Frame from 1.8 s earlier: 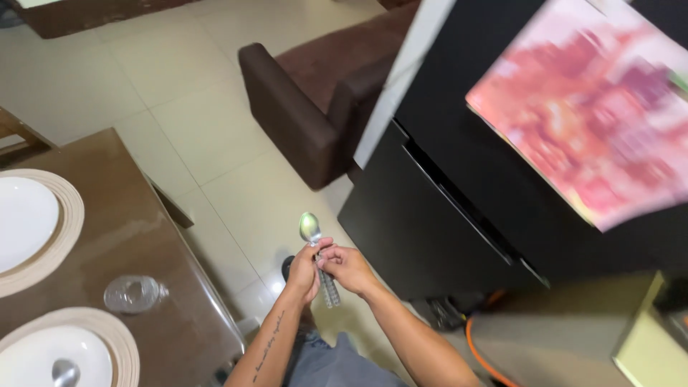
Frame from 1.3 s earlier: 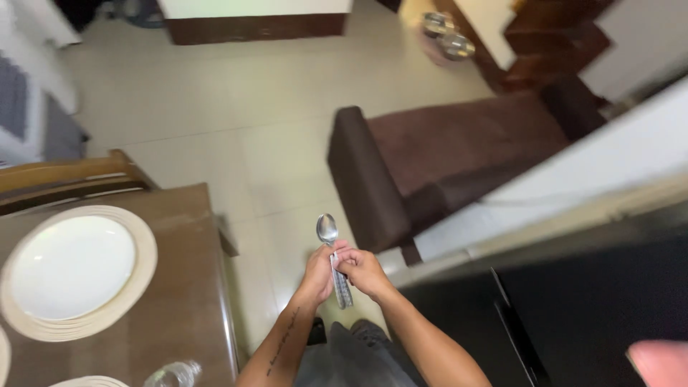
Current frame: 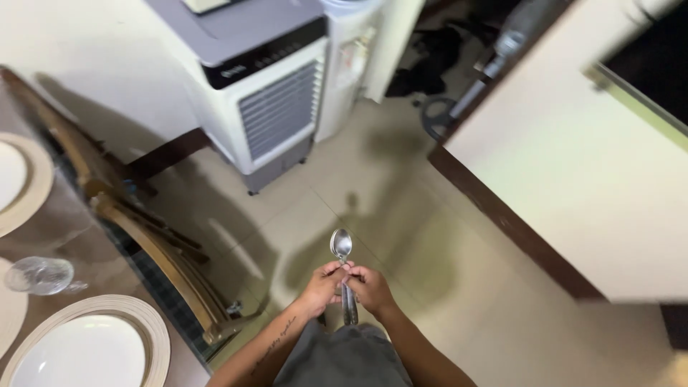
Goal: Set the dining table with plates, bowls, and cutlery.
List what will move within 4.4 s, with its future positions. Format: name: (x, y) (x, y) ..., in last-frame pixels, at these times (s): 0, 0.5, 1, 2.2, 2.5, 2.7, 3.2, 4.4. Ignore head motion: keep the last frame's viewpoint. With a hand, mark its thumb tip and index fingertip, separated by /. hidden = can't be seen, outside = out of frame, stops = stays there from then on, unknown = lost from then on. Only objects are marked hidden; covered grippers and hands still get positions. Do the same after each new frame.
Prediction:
metal spoon: (345, 275) (287, 190) (197, 163) outside outside outside outside outside
metal spoon: (345, 275) (287, 189) (195, 163) outside outside outside (6, 190) (122, 319)
left hand: (345, 267)/(352, 266) (283, 182)/(288, 178) (191, 159)/(192, 156) outside outside outside outside/(1, 194) (155, 291)/(147, 294)
right hand: (346, 278)/(343, 278) (290, 191)/(287, 192) (203, 163)/(201, 167) outside outside outside outside (120, 324)/(124, 326)

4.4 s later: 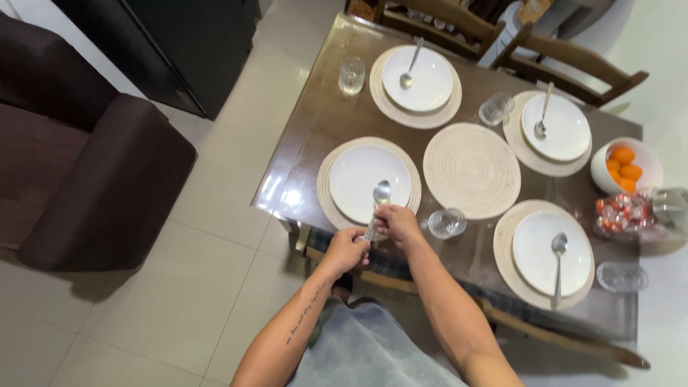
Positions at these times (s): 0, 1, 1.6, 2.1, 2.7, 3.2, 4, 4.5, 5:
metal spoon: (375, 213) (378, 204) (373, 194) (373, 194) hidden hidden hidden hidden hidden
left hand: (368, 242)/(374, 237) (361, 225)/(355, 222) (195, 181)/(202, 179) (179, 112)/(186, 113) outside outside outside outside outside
right hand: (377, 209)/(374, 209) (381, 193)/(387, 191) (205, 158)/(210, 158) (200, 104)/(204, 105) outside outside outside outside outside

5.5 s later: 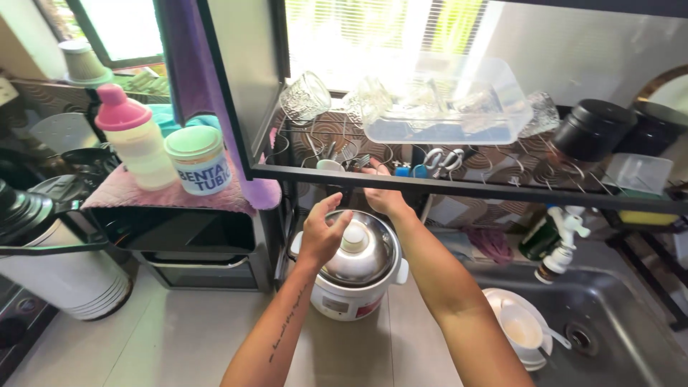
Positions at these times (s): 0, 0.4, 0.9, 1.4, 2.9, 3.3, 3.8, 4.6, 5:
metal fork: hidden hidden hidden hidden hidden (389, 264) (338, 267) (331, 267) (331, 266)
metal fork: hidden hidden (362, 235) (324, 277) (331, 273) (344, 273) (335, 267) stops
left hand: (350, 213)/(338, 193) (347, 217)/(336, 197) (353, 228)/(351, 215) (324, 251)/(336, 244) (331, 250)/(345, 252) (344, 248)/(355, 248) (329, 243)/(337, 250) (323, 244)/(330, 250) (326, 245)/(341, 247)
right hand: (364, 181)/(356, 172) (382, 156)/(383, 150) (383, 202)/(381, 198) (352, 201)/(347, 196) (437, 171)/(453, 170) (391, 210)/(396, 187) (342, 190)/(341, 176) (350, 142)/(352, 130) (380, 144)/(381, 139)

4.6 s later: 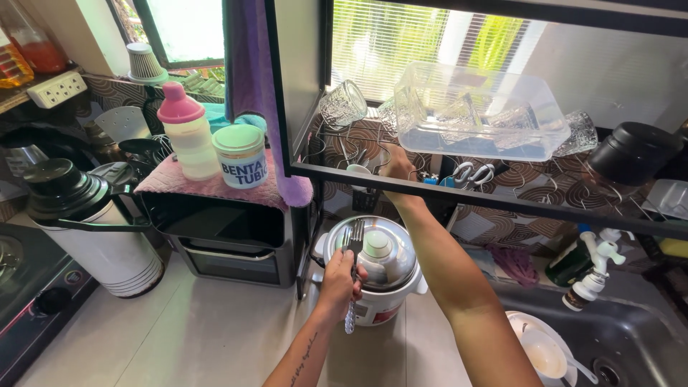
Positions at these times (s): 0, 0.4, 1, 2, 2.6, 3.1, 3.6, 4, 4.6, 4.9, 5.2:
metal fork: hidden hidden hidden hidden hidden (412, 223) (426, 357) outside hidden hidden hidden
metal fork: hidden (391, 166) (405, 253) (353, 275) (357, 281) (357, 293) (414, 361) outside hidden hidden hidden
metal fork: (354, 274) (354, 273) (377, 283) (352, 277) (357, 283) (357, 293) (414, 361) outside hidden hidden hidden
metal fork: (353, 274) (353, 273) (377, 283) (351, 278) (356, 283) (357, 293) (412, 360) outside hidden hidden hidden
left hand: (348, 251)/(355, 257) (351, 252)/(365, 255) (373, 253)/(386, 264) (346, 254)/(363, 255) (350, 260)/(367, 260) (355, 274)/(370, 273) (423, 335)/(435, 346) outside unknown
right hand: (382, 152)/(385, 140) (413, 156)/(414, 151) (439, 210)/(435, 204) (376, 178)/(376, 170) (389, 170)/(390, 166) (435, 238)/(441, 237) (459, 317)/(459, 305) outside unknown

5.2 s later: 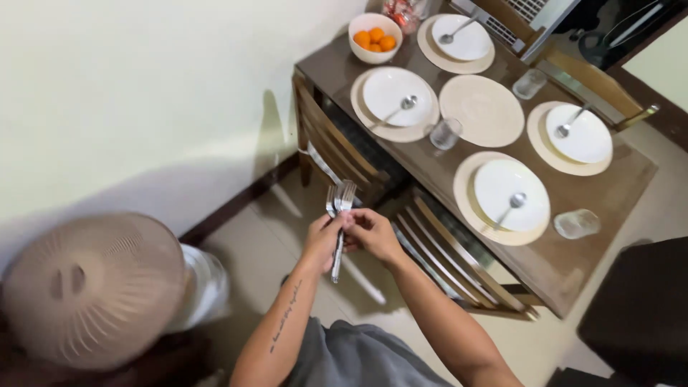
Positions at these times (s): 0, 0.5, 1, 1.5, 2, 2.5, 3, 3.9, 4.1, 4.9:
metal fork: (342, 229) (332, 151) (369, 102) (375, 102) stops
metal fork: (338, 232) (317, 160) (331, 103) (333, 89) (338, 81) (378, 124) (442, 203) (483, 205) (487, 205) (500, 199)
metal fork: (338, 232) (316, 158) (331, 99) (333, 85) (338, 78) (378, 121) (444, 203) (506, 234) (516, 236) (555, 250)
metal fork: (338, 232) (316, 158) (331, 99) (333, 85) (338, 78) (378, 121) (444, 203) (507, 235) (517, 238) (556, 252)
left hand: (344, 212)/(350, 215) (319, 143)/(328, 148) (335, 85)/(341, 93) (340, 75)/(345, 83) (344, 66)/(351, 76) (386, 116)/(391, 124) (454, 197)/(459, 207) (491, 204)/(490, 205) (493, 204)/(493, 202) (551, 230)/(547, 231)
right hand: (347, 218)/(344, 213) (336, 149)/(334, 150) (370, 100)/(375, 98) (375, 103)/(379, 103) (382, 89)/(387, 92) (372, 121)/(372, 126) (443, 207)/(443, 207) (504, 235)/(498, 234) (514, 237)/(509, 236) (552, 252)/(545, 250)

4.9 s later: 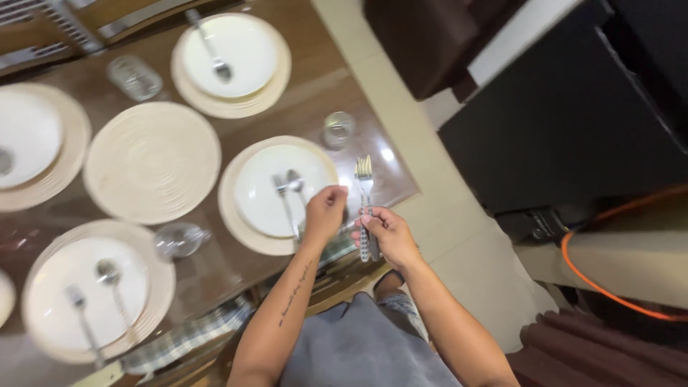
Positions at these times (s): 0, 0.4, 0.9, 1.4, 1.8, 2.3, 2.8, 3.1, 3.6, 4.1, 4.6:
metal fork: (364, 209) (471, 179) (497, 129) outside outside outside outside outside outside (222, 16) (225, 35)
metal fork: (367, 209) (472, 179) (498, 129) outside outside outside outside outside outside (171, 6) (163, 4)
left hand: (340, 191)/(340, 188) (474, 173)/(476, 181) (498, 121)/(502, 127) outside outside outside outside outside outside (219, 15)/(220, 24) (223, 33)/(226, 42)
right hand: (366, 218)/(361, 215) (481, 186)/(466, 185) (508, 139)/(497, 137) (465, 3)/(456, 11) outside outside outside outside outside outside/(176, 2) outside/(172, 7)

